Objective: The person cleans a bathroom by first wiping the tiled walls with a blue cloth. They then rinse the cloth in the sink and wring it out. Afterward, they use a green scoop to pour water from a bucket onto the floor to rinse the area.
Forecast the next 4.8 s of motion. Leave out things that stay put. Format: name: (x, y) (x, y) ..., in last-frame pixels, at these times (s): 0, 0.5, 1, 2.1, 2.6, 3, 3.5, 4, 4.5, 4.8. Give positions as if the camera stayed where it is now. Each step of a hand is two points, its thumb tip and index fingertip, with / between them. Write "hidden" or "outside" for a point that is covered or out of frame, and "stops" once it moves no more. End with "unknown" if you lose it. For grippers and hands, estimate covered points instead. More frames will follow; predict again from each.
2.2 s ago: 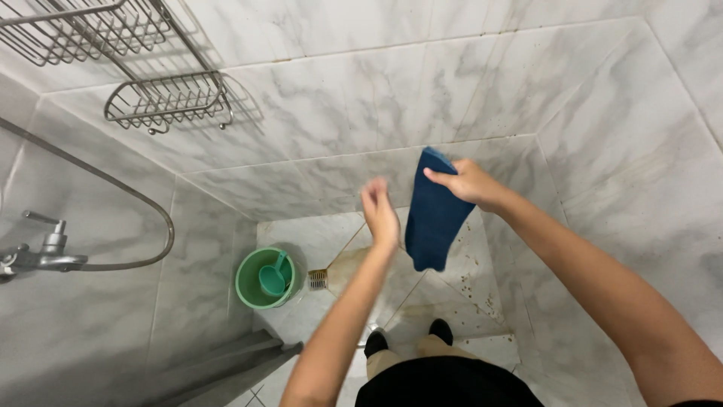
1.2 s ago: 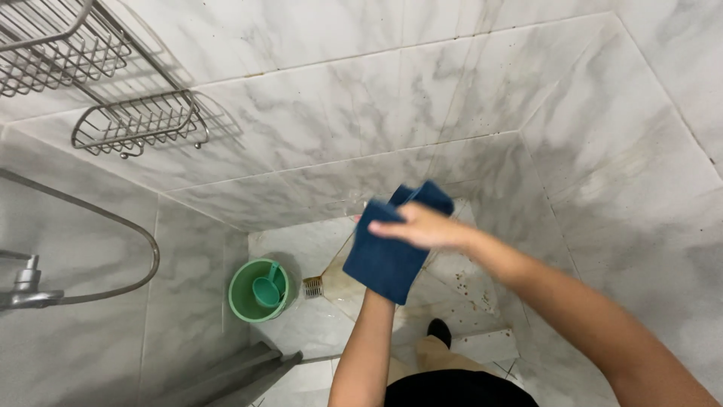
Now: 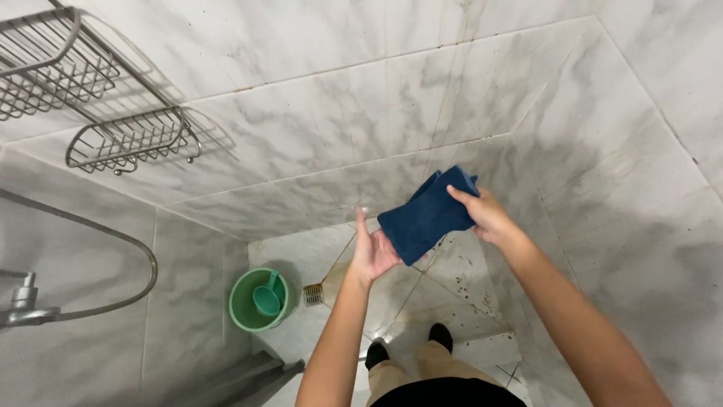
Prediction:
blue cloth: (427, 216) (423, 175) (455, 173) hidden hidden hidden (703, 124) (478, 245) (391, 299) (372, 311)
left hand: (364, 207)/(403, 214) (418, 174)/(417, 169) (449, 169)/(451, 172) (495, 189)/(502, 188) (463, 198)/(471, 194) (458, 217)/(465, 215) (416, 237)/(422, 234) (378, 272)/(382, 267) (370, 292)/(373, 295) (360, 297)/(360, 300)
right hand: (443, 188)/(449, 189) (420, 193)/(434, 160) (458, 185)/(480, 154) unknown

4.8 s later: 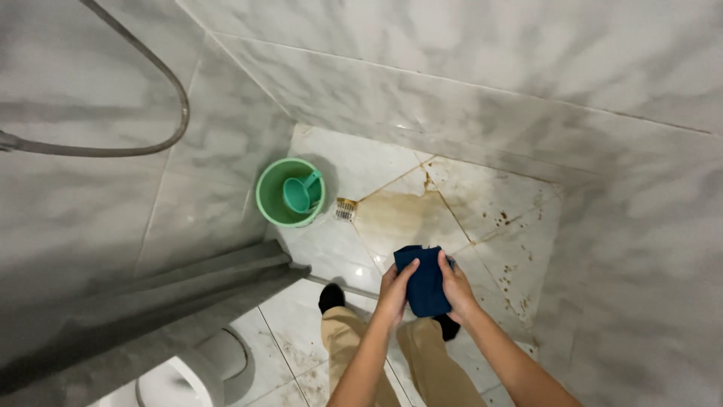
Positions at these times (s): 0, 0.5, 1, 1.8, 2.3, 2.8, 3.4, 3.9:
blue cloth: (425, 280) (322, 221) (216, 205) (214, 202) (276, 235) (302, 224) (303, 225) (271, 242)
green plastic bucket: (290, 192) (290, 192) (290, 192) (290, 192) (290, 192) (310, 196) (338, 206) (322, 214)
left hand: (419, 260)/(412, 257) (310, 208)/(306, 204) (184, 193)/(203, 193) (181, 188)/(199, 187) (256, 229)/(266, 232) (286, 217)/(293, 218) (286, 218)/(293, 220) (246, 235)/(257, 235)
right hand: (438, 248)/(439, 255) (336, 205)/(340, 207) outside outside (325, 198)/(328, 196) (340, 216)/(342, 217) (361, 226)/(368, 215) (28, 120)/outside

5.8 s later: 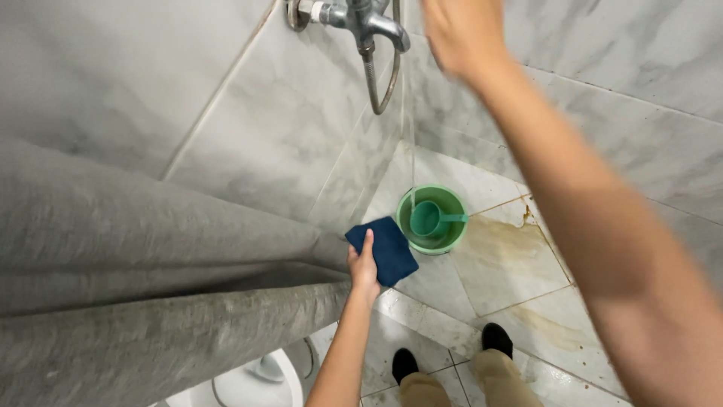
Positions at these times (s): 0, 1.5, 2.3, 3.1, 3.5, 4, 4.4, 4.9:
blue cloth: (384, 251) (402, 252) (402, 232) (403, 228) (409, 221) (404, 215) (389, 205) (389, 205)
teal-green water scoop: (427, 218) (427, 226) (415, 186) (412, 164) (415, 156) (420, 146) stops
left hand: (367, 234)/(369, 237) (390, 240)/(392, 246) (384, 218)/(389, 220) (387, 202)/(381, 213) (395, 196)/(384, 205) (392, 194)/(383, 197) (357, 197)/(371, 200) (358, 204)/(377, 199)
right hand: outside/(440, 20) (421, 242)/(421, 245) (441, 225)/(437, 231) (432, 207)/(435, 222) (436, 201)/(439, 217) (447, 192)/(443, 207) (447, 190)/(442, 206) (442, 189)/(437, 202)

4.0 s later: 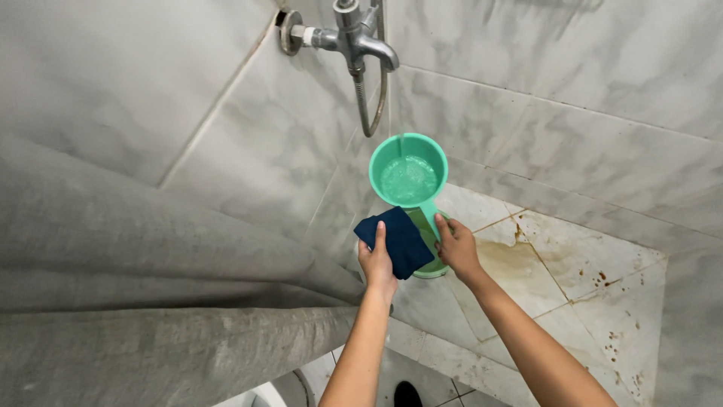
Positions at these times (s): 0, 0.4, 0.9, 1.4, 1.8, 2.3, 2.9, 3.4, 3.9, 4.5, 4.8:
blue cloth: (395, 241) (380, 232) (380, 232) (381, 249) (378, 261) (388, 262) (464, 278) (609, 341) (648, 362) (643, 337) (622, 339)
teal-green water scoop: (408, 171) (406, 168) (404, 168) (394, 172) (395, 169) (394, 171) (486, 247) (620, 343) outside outside (693, 399)
left hand: (382, 220)/(373, 224) (347, 225)/(361, 228) (348, 232)/(367, 226) (359, 227)/(377, 230) (342, 240)/(367, 228) (352, 243)/(374, 232) (439, 245)/(458, 250) (610, 304)/(606, 321) (649, 323)/(641, 343) (647, 303)/(633, 320) (623, 304)/(614, 321)
right hand: (438, 216)/(434, 232) (437, 214)/(433, 230) (433, 213)/(429, 227) (428, 216)/(421, 231) (426, 216)/(419, 226) (434, 221)/(424, 229) (519, 298)/(510, 310) (636, 404)/(632, 405) outside outside outside

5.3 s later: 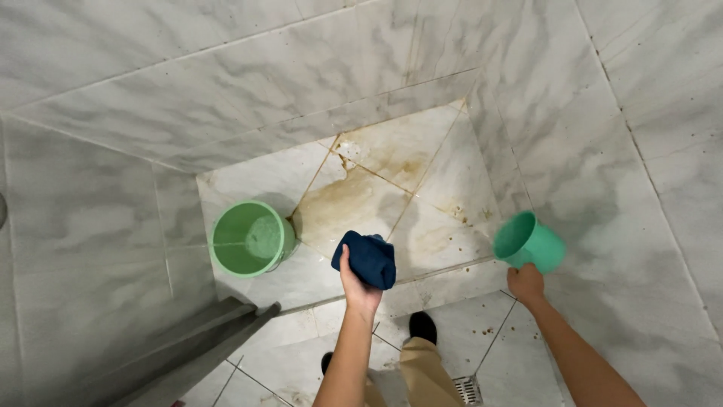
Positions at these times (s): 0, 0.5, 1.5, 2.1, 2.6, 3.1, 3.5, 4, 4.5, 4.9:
blue cloth: (366, 259) (387, 241) (211, 303) (142, 344) (159, 338) (160, 337) (159, 340) (163, 338) (161, 339) (167, 339)
teal-green water scoop: (528, 243) (475, 185) (196, 193) (9, 238) (16, 242) (26, 237) (23, 238) (29, 242) (37, 244) (34, 246)
left hand: (340, 235)/(364, 242) (364, 223)/(385, 232) (170, 305)/(208, 292) (95, 349)/(144, 328) (116, 340)/(157, 324) (117, 342)/(159, 325) (112, 343)/(158, 324) (118, 343)/(160, 326) (114, 343)/(157, 326) (120, 343)/(157, 324)
right hand: (515, 268)/(517, 280) (471, 242)/(474, 234) (237, 233)/(253, 226) (63, 283)/(97, 284) (74, 283)/(101, 279) (83, 276)/(97, 269) (83, 284)/(94, 271) (94, 292)/(104, 277) (93, 300)/(109, 281) (95, 301)/(109, 281)

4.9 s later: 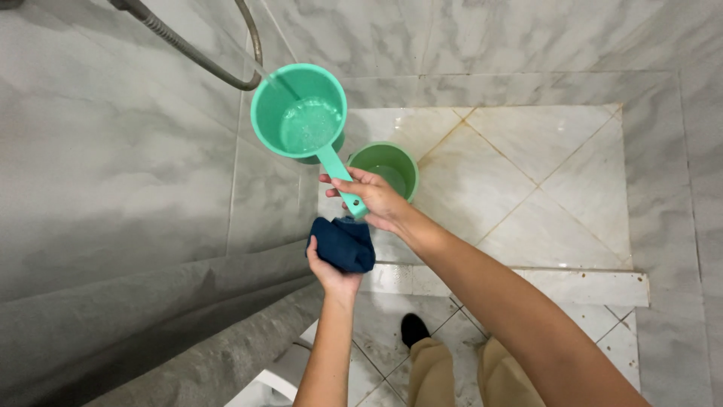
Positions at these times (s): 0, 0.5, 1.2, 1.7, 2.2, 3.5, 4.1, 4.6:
blue cloth: (342, 244) (344, 246) (349, 247) (411, 243) (543, 225) (580, 255) (524, 208) (420, 226)
teal-green water scoop: (298, 112) (297, 113) (313, 117) (466, 159) (627, 244) (662, 249) (671, 164) (462, 156)
left hand: (308, 233)/(331, 228) (310, 233)/(332, 230) (315, 235)/(336, 232) (382, 223)/(398, 224) (534, 199)/(532, 213) (579, 224)/(563, 241) (518, 179)/(511, 192) (397, 204)/(408, 208)
right hand: (335, 181)/(331, 169) (335, 183)/(331, 169) (351, 185)/(348, 171) (492, 220)/(483, 211) (623, 272)/(625, 275) (625, 255)/(623, 260) (622, 218)/(634, 211) (474, 198)/(477, 199)

